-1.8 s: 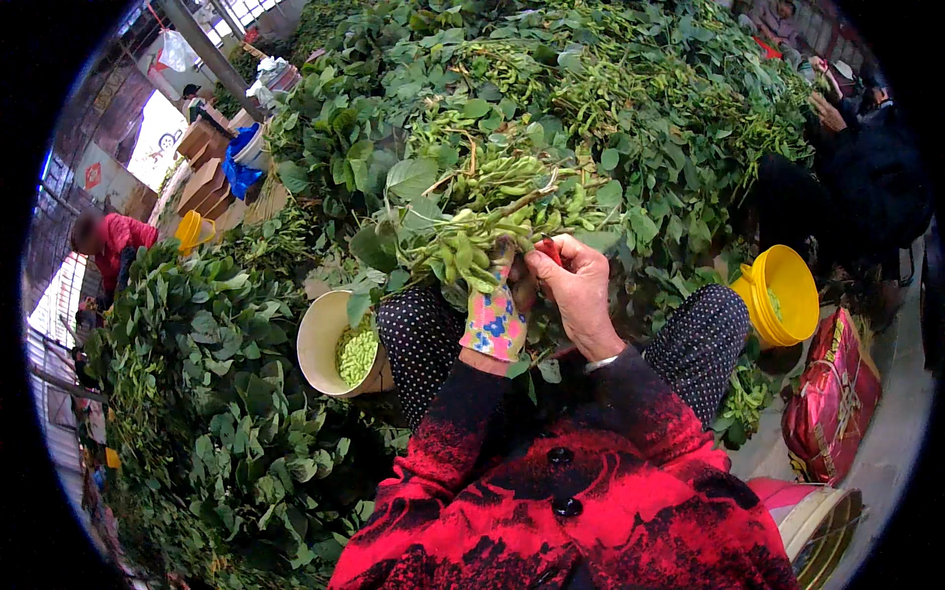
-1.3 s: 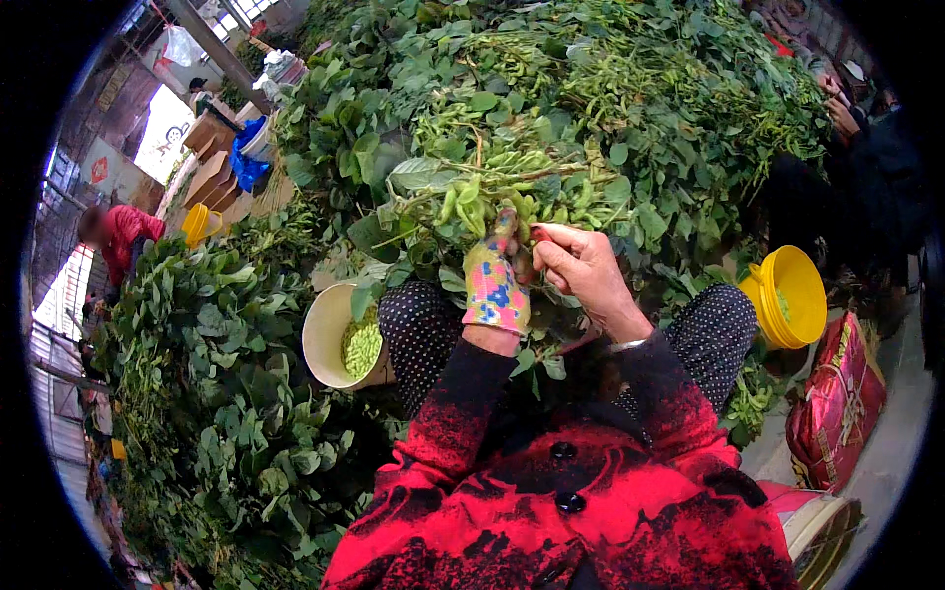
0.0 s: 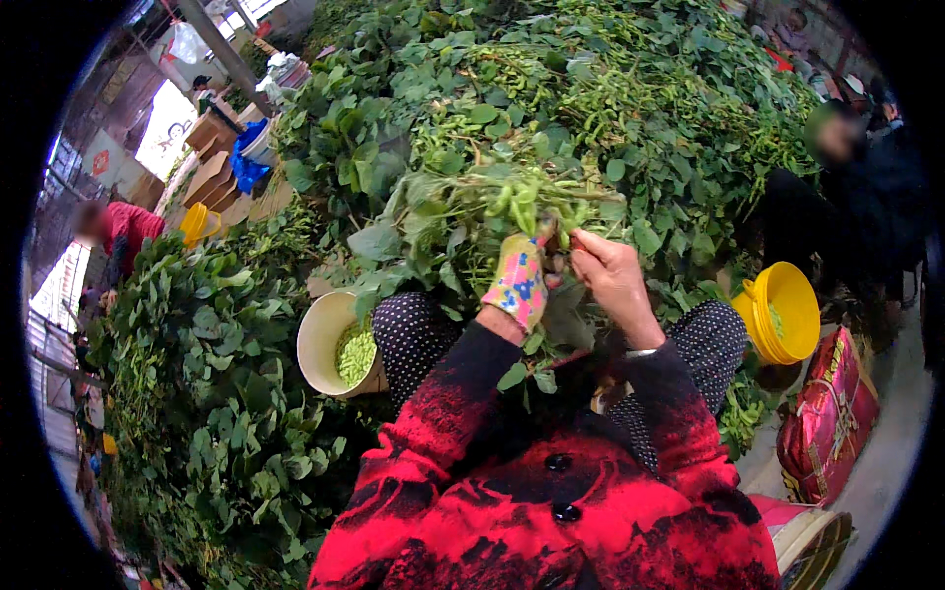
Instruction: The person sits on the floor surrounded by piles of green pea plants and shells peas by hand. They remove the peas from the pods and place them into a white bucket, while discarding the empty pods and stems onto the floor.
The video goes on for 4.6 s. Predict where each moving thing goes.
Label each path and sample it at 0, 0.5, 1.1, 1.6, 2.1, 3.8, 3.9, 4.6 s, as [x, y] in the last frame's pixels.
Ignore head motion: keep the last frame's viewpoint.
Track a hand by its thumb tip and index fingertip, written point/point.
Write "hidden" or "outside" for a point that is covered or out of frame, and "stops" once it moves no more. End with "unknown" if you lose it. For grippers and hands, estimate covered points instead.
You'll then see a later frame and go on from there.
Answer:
leafy pea plant with pods: [509, 199] [503, 204] [502, 229] [505, 228] [501, 230] [453, 199] [459, 168] [482, 217]
small red shelling blade: hidden hidden hidden hidden [597, 252] [545, 220] [537, 183] [544, 258]
left hand: [549, 216]/[557, 235] [557, 230]/[552, 237] [545, 261]/[546, 266] [529, 271]/[537, 261] [536, 290]/[542, 272] [492, 196]/[506, 223] [494, 159]/[503, 193] [511, 252]/[518, 259]
right hand: [577, 253]/[568, 245] [573, 256]/[565, 255] [568, 286]/[564, 272] [561, 278]/[560, 272] [576, 259]/[574, 242] [526, 231]/[536, 230] [520, 191]/[534, 192] [533, 259]/[543, 258]

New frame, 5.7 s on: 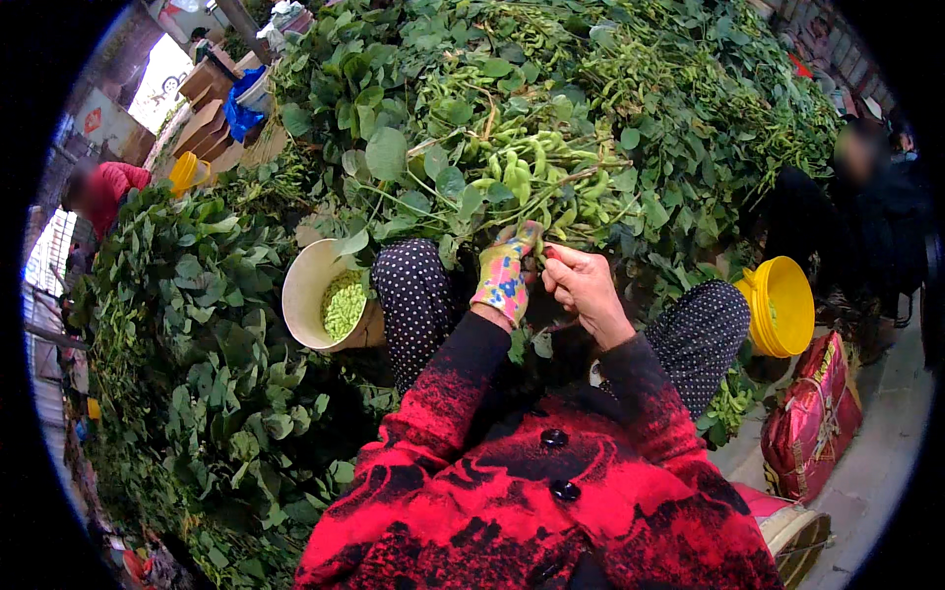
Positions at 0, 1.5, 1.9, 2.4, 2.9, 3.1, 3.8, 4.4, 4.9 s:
left hand: [534, 225]/[533, 224] [523, 231]/[523, 224] [517, 245]/[522, 238] [521, 235]/[532, 234] [531, 233]/[538, 233] [534, 235]/[538, 236] [544, 233]/[544, 242] [535, 236]/[535, 235] [547, 245]/[545, 229]
right hand: [551, 262]/[540, 259] [554, 251]/[549, 237] [564, 254]/[559, 241] [570, 254]/[562, 245] [555, 265]/[545, 250] [555, 267]/[545, 267] [555, 261]/[550, 267] [558, 259]/[550, 249] [543, 187]/[547, 173]

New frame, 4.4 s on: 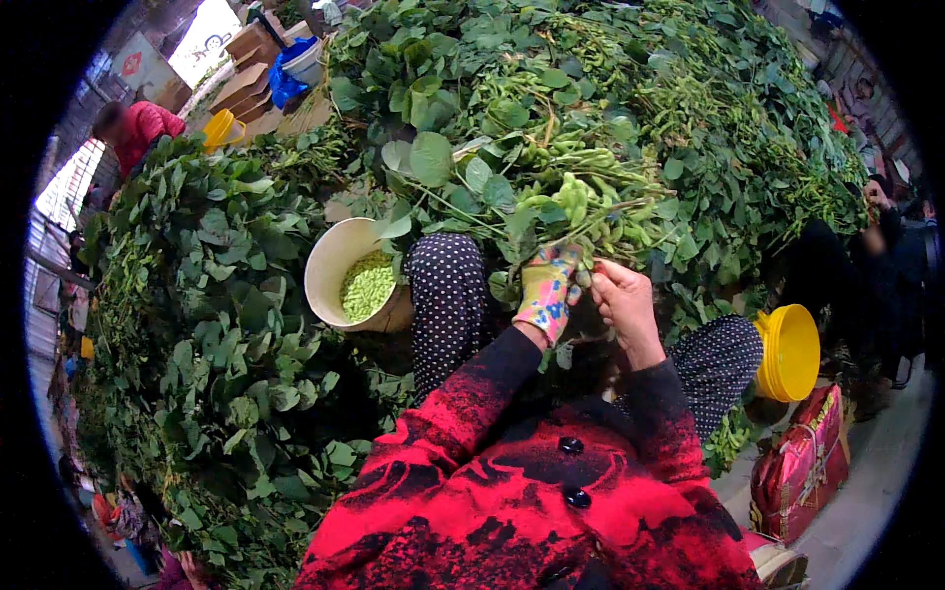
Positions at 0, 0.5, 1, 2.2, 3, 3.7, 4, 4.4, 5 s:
left hand: [576, 248]/[575, 247] [585, 258]/[585, 243] [564, 256]/[581, 271] [572, 251]/[579, 257] [581, 251]/[580, 254] [580, 260]/[584, 246] [500, 291]/[515, 273] [335, 280]/[326, 261] [365, 210]/[366, 190]
right hand: [595, 273]/[587, 263] [590, 203]/[596, 189] [597, 261]/[602, 248] [596, 282]/[590, 270] [602, 274]/[592, 268] [575, 210]/[582, 195] [577, 246]/[581, 235] [581, 240]/[584, 230] [584, 234]/[588, 227]

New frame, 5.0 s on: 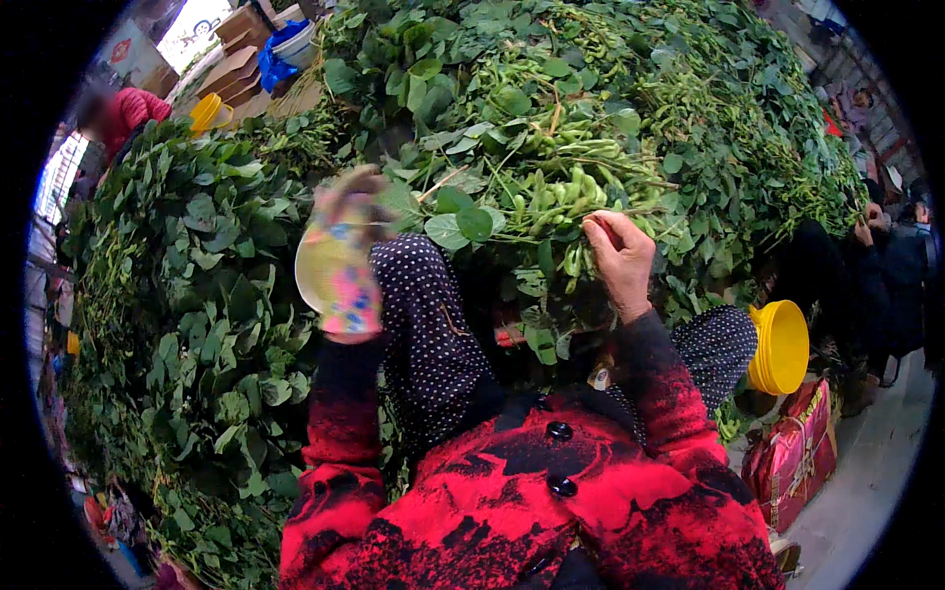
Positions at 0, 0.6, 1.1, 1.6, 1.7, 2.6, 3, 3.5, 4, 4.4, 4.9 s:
small red shelling blade: hidden [598, 224] [579, 256] [584, 257] [585, 259] hidden hidden hidden hidden hidden [580, 212]
left hand: [366, 193]/[366, 171] [555, 225]/[563, 238] [564, 211]/[562, 235] [561, 230]/[566, 236] [561, 232]/[564, 239] [584, 228]/[569, 245] [580, 239]/[579, 236] [576, 239]/[576, 235] [559, 226]/[564, 243] [559, 237]/[566, 240] [526, 228]/[534, 217]
right hand: [590, 223]/[593, 217] [586, 222]/[589, 213] [583, 259]/[575, 242] [582, 263]/[577, 256] [583, 266]/[575, 264] [588, 264]/[577, 258] [587, 257]/[578, 249] [591, 254]/[588, 257] [598, 228]/[599, 230] [574, 204]/[582, 212] [575, 217]/[581, 220]

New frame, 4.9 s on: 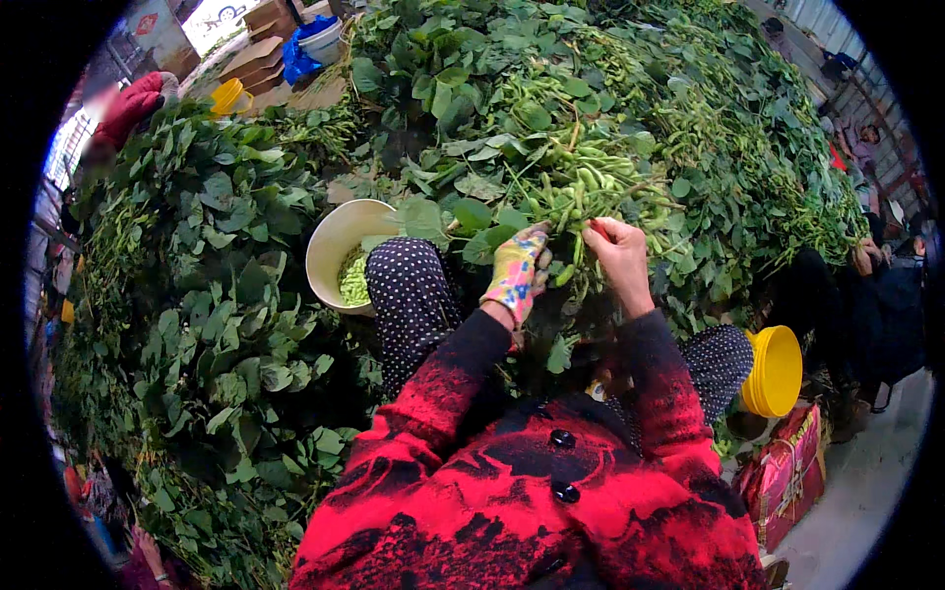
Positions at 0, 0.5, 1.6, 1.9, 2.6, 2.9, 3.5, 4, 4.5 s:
small red shelling blade: [592, 226] [585, 242] [596, 258] [599, 252] [579, 243] [581, 252] [573, 253] [611, 230] [591, 226]
left hand: [540, 236]/[548, 227] [545, 244]/[548, 243] [551, 244]/[549, 252] [552, 240]/[549, 250] [547, 249]/[556, 250] [547, 244]/[555, 248] [553, 238]/[558, 246] [557, 242]/[560, 253] [552, 250]/[552, 272]
right hand: [587, 230]/[592, 233] [580, 238]/[582, 232] [587, 259]/[592, 253] [590, 251]/[595, 247] [581, 248]/[582, 243] [574, 256]/[575, 245] [574, 261]/[573, 248] [595, 226]/[603, 226] [578, 223]/[584, 223]

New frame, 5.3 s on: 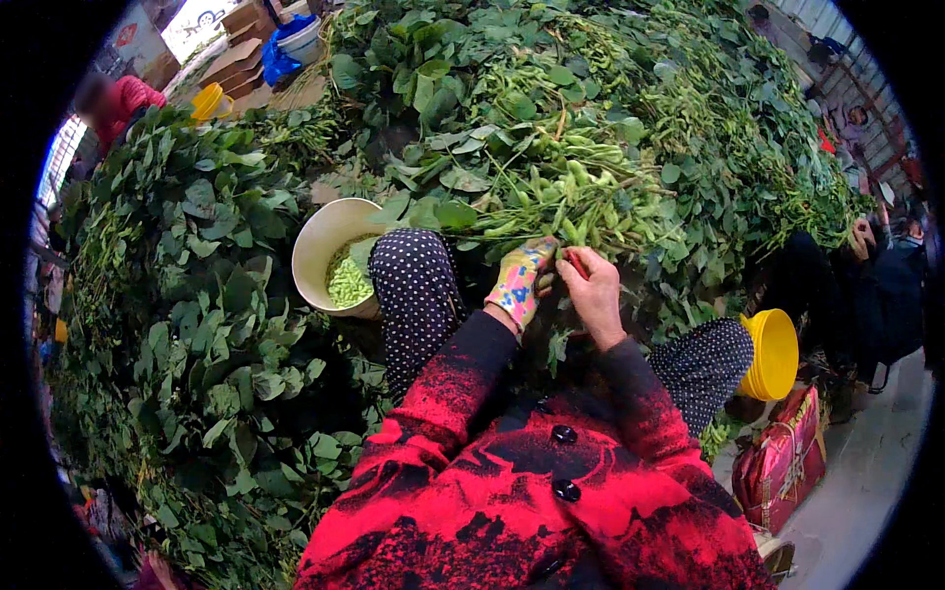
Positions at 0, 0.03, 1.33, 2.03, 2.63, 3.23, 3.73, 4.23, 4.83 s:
leafy pea plant with pods: [549, 206] [549, 207] [560, 204] [562, 207] [549, 208] [570, 196] stops
small red shelling blade: [576, 263] [576, 262] hidden [595, 253] [594, 227] [615, 235] [606, 241] [601, 248] hidden
left hand: [549, 242]/[552, 242] [552, 241]/[555, 240] [575, 246]/[568, 250] [560, 245]/[565, 241] [570, 268]/[575, 257] [584, 228]/[595, 228] [586, 224]/[593, 232] [581, 224]/[583, 226] [596, 229]/[588, 233]
right hand: [567, 264]/[572, 253] [570, 265]/[573, 254] [587, 265]/[580, 264] [601, 266]/[596, 251] [578, 222]/[589, 208] [602, 231]/[608, 230] [604, 252]/[603, 238] [600, 259]/[591, 247] [604, 250]/[594, 239]

